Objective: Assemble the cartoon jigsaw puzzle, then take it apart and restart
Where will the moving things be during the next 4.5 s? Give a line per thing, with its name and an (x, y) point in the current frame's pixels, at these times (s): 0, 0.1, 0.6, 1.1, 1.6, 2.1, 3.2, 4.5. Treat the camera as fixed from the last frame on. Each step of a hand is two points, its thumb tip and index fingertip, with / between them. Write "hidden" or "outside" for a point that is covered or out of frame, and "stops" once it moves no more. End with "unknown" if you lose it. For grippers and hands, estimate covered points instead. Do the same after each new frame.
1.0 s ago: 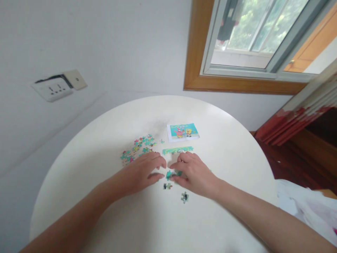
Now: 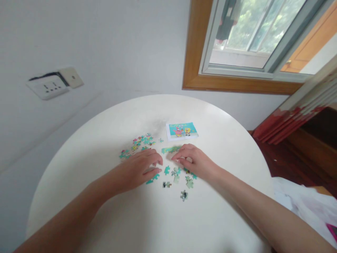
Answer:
teal jigsaw piece: (167, 170) (167, 170) (168, 170) (172, 169) (173, 165) hidden (174, 164) (174, 164)
teal jigsaw piece: (156, 176) (156, 176) (156, 176) (156, 176) (156, 176) (161, 171) (191, 144) (193, 146)
left hand: (158, 168)/(159, 167) (158, 168)/(159, 168) (155, 166)/(156, 166) (156, 166)/(158, 167) (150, 176)/(152, 173) (155, 173)/(156, 169) (159, 166)/(161, 163) (169, 165)/(174, 155)
right hand: (178, 161)/(172, 162) (184, 159)/(176, 161) (168, 174)/(166, 168) (174, 166)/(173, 167) (172, 169)/(169, 167) (168, 172)/(164, 170) (197, 141)/(196, 145) (195, 143)/(198, 148)

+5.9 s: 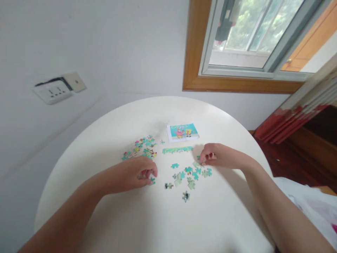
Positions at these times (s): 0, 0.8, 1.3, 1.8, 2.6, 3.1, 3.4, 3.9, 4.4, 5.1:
teal jigsaw piece: (195, 176) (195, 176) hidden hidden (195, 178) (202, 158) (198, 147) (202, 151) (211, 154) (208, 154)
left hand: (149, 180)/(153, 179) (164, 169)/(169, 166) (174, 173)/(178, 166) (173, 176)/(176, 175) (174, 175)/(177, 174) (174, 175)/(178, 173) (174, 175)/(178, 173) (172, 173)/(177, 171) (171, 170)/(176, 169) (170, 171)/(176, 169)
right hand: (206, 163)/(202, 165) (201, 169)/(196, 169) (191, 175)/(185, 174) (189, 174)/(183, 172) (200, 180)/(196, 177) (200, 160)/(199, 158) (201, 145)/(199, 145) (204, 148)/(202, 150) (219, 170)/(209, 167) (220, 167)/(212, 168)

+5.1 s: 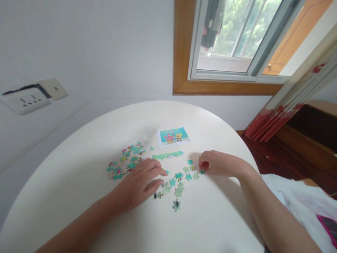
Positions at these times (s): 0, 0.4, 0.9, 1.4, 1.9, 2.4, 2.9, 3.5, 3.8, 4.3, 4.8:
teal jigsaw piece: (198, 158) (196, 158) (191, 155) (189, 154) (187, 152) stops
left hand: (159, 180)/(165, 177) (158, 180)/(165, 178) (160, 180)/(166, 178) (159, 180)/(166, 179) (160, 180)/(166, 179) (160, 181)/(167, 179) (160, 181)/(167, 179) (160, 181)/(166, 178) (160, 180)/(166, 178) (140, 160)/(146, 158) (144, 163)/(152, 161)
right hand: (210, 171)/(202, 173) (201, 157)/(193, 161) (196, 157)/(191, 155) (193, 156)/(190, 153) (190, 156)/(187, 152) (188, 155)/(185, 151) (187, 155)/(184, 150) (188, 152)/(184, 152) (188, 152)/(185, 152) (192, 149)/(188, 150) (192, 153)/(187, 153)

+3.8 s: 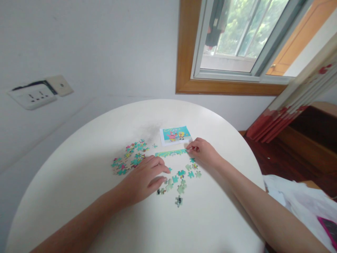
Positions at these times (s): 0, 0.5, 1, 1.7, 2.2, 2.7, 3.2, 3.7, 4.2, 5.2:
teal jigsaw piece: (192, 160) (192, 160) (192, 160) (192, 160) (192, 160) (192, 160) (192, 160) (194, 159) (194, 149) hidden
teal jigsaw piece: (186, 150) (188, 149) (188, 150) (204, 154) (204, 154) (204, 153) hidden hidden hidden hidden
left hand: (163, 177)/(169, 175) (144, 156)/(149, 155) (148, 160)/(155, 158) (149, 159)/(155, 156) (151, 160)/(156, 157) (152, 160)/(157, 157) (152, 161)/(157, 157) stops
right hand: (190, 151)/(187, 150) (194, 147)/(191, 148) (195, 151)/(190, 152) (171, 172)/(168, 170) (170, 172)/(168, 170) (205, 153)/(204, 153) (199, 157)/(195, 155) (198, 161)/(194, 159) (198, 152)/(193, 151) (196, 177)/(192, 177)

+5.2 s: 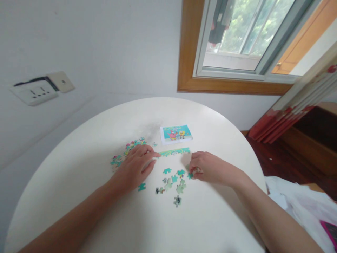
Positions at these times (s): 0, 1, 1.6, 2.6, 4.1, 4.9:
teal jigsaw piece: (191, 175) (191, 148) (191, 148) hidden (188, 166) (188, 166)
teal jigsaw piece: (174, 179) (174, 179) (174, 179) (174, 179) (194, 141) (194, 139)
right hand: (196, 177)/(192, 176) (194, 146)/(192, 148) (194, 146)/(192, 147) (179, 182)/(176, 181) (195, 142)/(196, 138) (195, 139)/(196, 137)

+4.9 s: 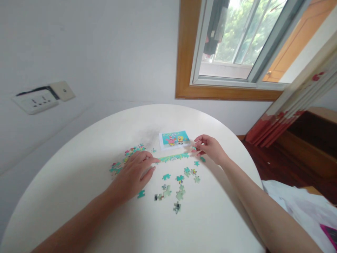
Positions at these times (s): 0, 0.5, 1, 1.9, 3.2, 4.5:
teal jigsaw piece: (192, 145) (188, 150) (187, 152) (188, 155) stops
right hand: (193, 144)/(194, 143) (192, 150)/(187, 151) (189, 151)/(185, 151) (194, 155)/(190, 157) (197, 155)/(193, 156) (197, 156)/(192, 157)

